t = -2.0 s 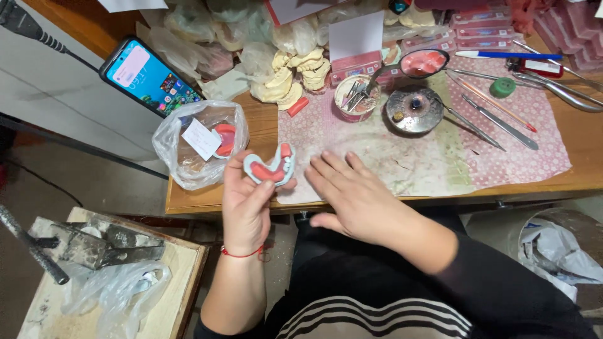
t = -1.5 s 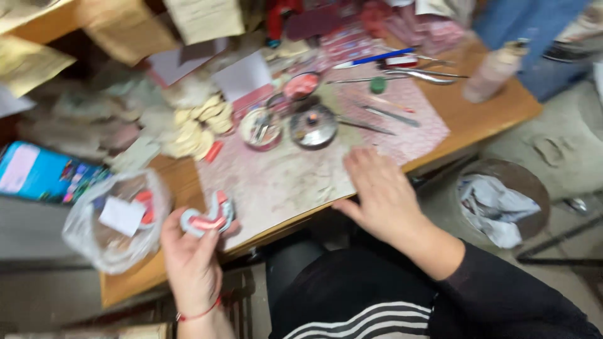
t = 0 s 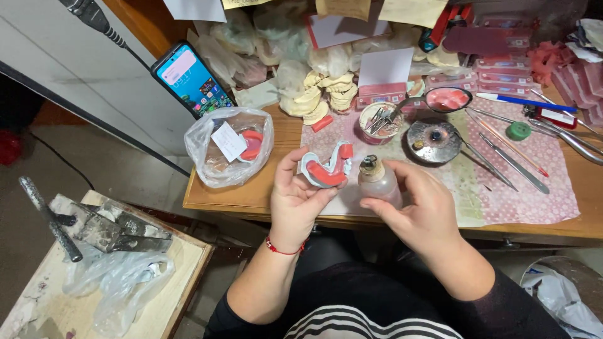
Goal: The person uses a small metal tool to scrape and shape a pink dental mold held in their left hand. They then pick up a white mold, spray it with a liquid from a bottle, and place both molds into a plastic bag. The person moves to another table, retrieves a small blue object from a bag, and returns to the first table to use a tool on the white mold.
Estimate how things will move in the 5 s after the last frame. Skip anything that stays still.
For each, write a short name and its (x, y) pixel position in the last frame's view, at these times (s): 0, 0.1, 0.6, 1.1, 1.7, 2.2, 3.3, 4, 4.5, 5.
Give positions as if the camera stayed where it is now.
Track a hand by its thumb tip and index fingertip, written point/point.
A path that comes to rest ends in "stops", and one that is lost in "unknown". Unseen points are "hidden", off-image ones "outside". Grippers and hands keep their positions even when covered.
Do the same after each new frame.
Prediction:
translucent plastic bottle with nozzle: (379, 184) (379, 182) (375, 182) (371, 182) (376, 186) (357, 198) (362, 197) (363, 194) (586, 189) hidden
left hand: (336, 191)/(303, 148) (334, 192)/(303, 149) (337, 195)/(313, 160) (336, 193)/(316, 160) (330, 197)/(300, 151) (335, 191)/(304, 154) (332, 189)/(297, 161) (334, 185)/(297, 151) (338, 190)/(309, 153) (331, 198)/(309, 158)
right hand: (361, 200)/(384, 160) (361, 197)/(386, 159) (358, 193)/(384, 157) (359, 194)/(380, 163) (360, 200)/(385, 168) (341, 216)/(366, 175) (349, 214)/(370, 182) (350, 207)/(372, 177) (568, 190)/(576, 188) (517, 214)/(533, 194)

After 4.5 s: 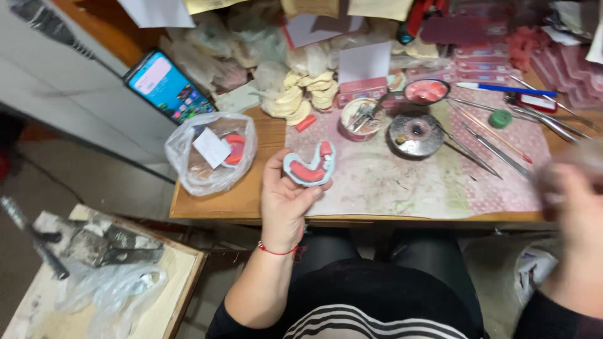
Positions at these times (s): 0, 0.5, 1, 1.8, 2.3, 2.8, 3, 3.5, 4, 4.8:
dental cast with pink wax rim: (309, 167) (302, 180) (265, 214) (214, 151) (196, 160) (220, 167) (220, 167) (220, 167) (202, 173) (197, 183)
clear plastic bag with pink mold and paper slip: (211, 152) (211, 152) (211, 152) (225, 156) (211, 151) (227, 154) (227, 161) (236, 154) (224, 160) (213, 169)
left hand: (320, 190)/(290, 155) (314, 199)/(290, 160) (259, 233)/(262, 186) (199, 166)/(200, 161) (177, 160)/(178, 156) (197, 168)/(196, 168) (198, 166)/(197, 171) (213, 164)/(213, 143) (189, 183)/(192, 157) (203, 229)/(205, 213)
right hand: (551, 174)/(559, 172) (501, 202)/(516, 181) (315, 220)/(304, 195) (238, 163)/(245, 141) (206, 176)/(208, 161) (242, 175)/(243, 164) (260, 155)/(263, 145) (273, 155)/(270, 149) (257, 139)/(253, 133) (250, 150)/(212, 146)

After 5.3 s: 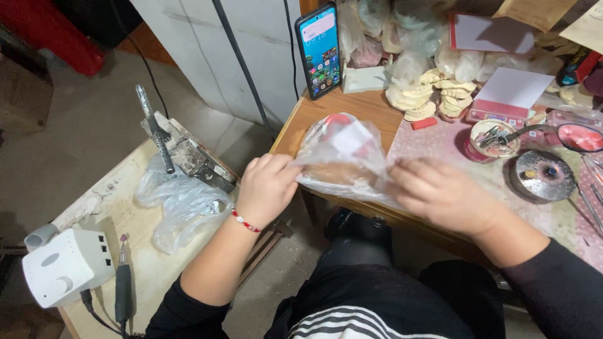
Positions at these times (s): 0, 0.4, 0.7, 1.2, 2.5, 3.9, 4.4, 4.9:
clear plastic bag with pink mold and paper slip: (341, 157) (341, 161) (342, 153) (347, 155) (345, 148) (322, 175) (267, 297) (112, 308)
left hand: (294, 177)/(297, 173) (292, 157)/(293, 165) (288, 152)/(301, 148) (323, 116)/(315, 119) (328, 124)/(319, 121) (290, 185)/(314, 186) (236, 302)/(267, 273) (84, 335)/(127, 286)
right hand: (399, 194)/(391, 189) (364, 209)/(366, 209) (330, 208)/(331, 211) (320, 132)/(316, 128) (335, 137)/(327, 117) (319, 145)/(324, 145) (279, 236)/(267, 224) (134, 234)/(139, 242)

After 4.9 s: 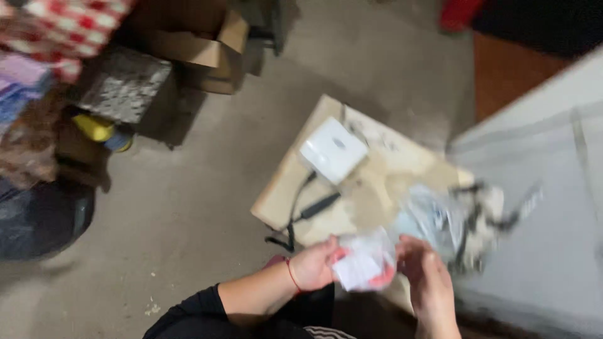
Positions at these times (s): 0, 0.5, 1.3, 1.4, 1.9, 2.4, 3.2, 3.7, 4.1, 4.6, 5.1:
clear plastic bag with pink mold and paper slip: (365, 262) (312, 175) (227, 65) (164, 13) outside outside outside hidden hidden hidden hidden
left hand: (335, 240)/(368, 248) (312, 129)/(344, 158) (41, 13)/(72, 43) outside/(25, 17) outside outside outside (11, 236)/(11, 258) (127, 231)/(138, 210) (226, 134)/(220, 129) (279, 75)/(286, 75)
right hand: (426, 254)/(404, 242) (360, 130)/(325, 137) (233, 48)/(240, 64) outside/(186, 20) outside outside outside outside outside (227, 263)/(222, 273) (345, 177)/(353, 183)

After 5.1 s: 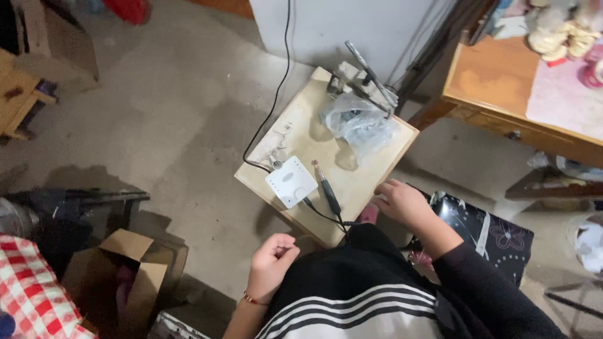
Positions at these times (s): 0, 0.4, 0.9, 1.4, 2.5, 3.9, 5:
crumpled clear plastic bag: (369, 135) (369, 135) (362, 135) (372, 132) (401, 146) (384, 149) (416, 148)
handwritten paper note with blue corner: hidden hidden hidden hidden (416, 143) hidden (432, 154)
left hand: (296, 250)/(294, 243) (321, 200)/(319, 198) (357, 117)/(352, 116) (373, 138)/(369, 137) (407, 153)/(410, 149) (388, 161)/(379, 145) (425, 161)/(427, 152)
right hand: (375, 201)/(377, 193) (363, 144)/(361, 134) (375, 137)/(379, 139) (403, 135)/(406, 133) (420, 158)/(415, 154) (394, 140)/(393, 139) (448, 150)/(448, 150)

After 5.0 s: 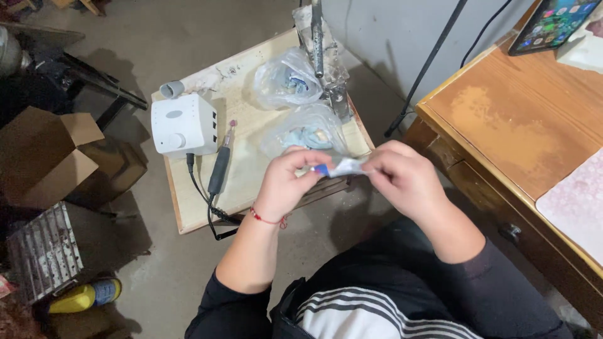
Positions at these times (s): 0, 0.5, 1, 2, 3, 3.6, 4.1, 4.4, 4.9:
crumpled clear plastic bag: (303, 133) (303, 133) (303, 133) (307, 130) (320, 135) stops
handwritten paper note with blue corner: (340, 168) (374, 183) (357, 207) (322, 124) (331, 135) stops
pale blue dental cast: (296, 138) (296, 138) (296, 138) (295, 138) outside outside outside outside outside
left hand: (325, 172)/(330, 158) (340, 189)/(337, 209) (287, 153)/(297, 154) (288, 135)/(289, 126) outside outside outside outside outside
right hand: (363, 172)/(363, 172) (397, 187)/(396, 198) (371, 193)/(374, 199) (325, 143)/(331, 137) outside/(600, 277) outside outside outside outside

